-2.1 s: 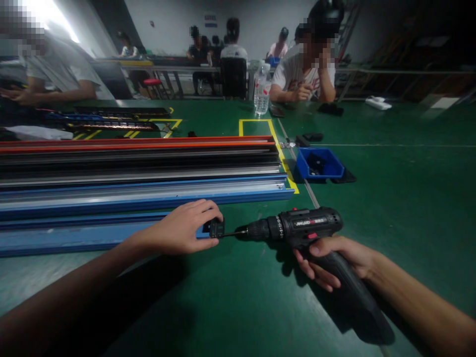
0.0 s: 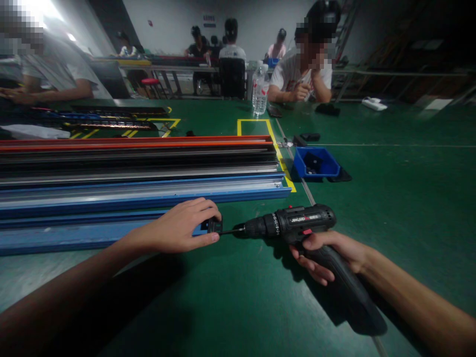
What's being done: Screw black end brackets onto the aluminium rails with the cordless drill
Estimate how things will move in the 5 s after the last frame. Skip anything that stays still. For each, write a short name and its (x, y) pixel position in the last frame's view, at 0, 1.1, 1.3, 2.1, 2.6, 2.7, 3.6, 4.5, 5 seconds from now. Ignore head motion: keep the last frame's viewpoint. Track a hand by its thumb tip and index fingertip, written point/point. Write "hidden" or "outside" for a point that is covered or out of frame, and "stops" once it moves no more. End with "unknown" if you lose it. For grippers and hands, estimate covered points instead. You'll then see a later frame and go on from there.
left hand: (218, 234)/(221, 224) (218, 223)/(218, 225) stops

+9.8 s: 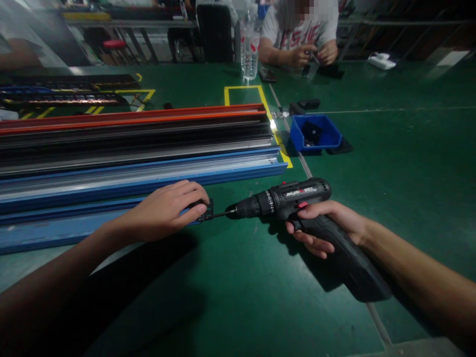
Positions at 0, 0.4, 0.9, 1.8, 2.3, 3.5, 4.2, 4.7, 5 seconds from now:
left hand: (205, 207)/(207, 208) (205, 207)/(208, 208) (203, 204)/(210, 204) (201, 196)/(210, 201) stops

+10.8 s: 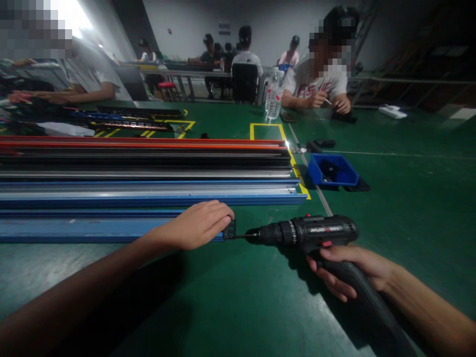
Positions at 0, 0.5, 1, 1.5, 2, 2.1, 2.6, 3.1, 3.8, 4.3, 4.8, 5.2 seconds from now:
right hand: (320, 253)/(312, 268) (318, 247)/(309, 265) (319, 248)/(302, 263) (318, 250)/(313, 267) (319, 254)/(316, 269) (319, 253)/(315, 269) (321, 252)/(311, 268) stops

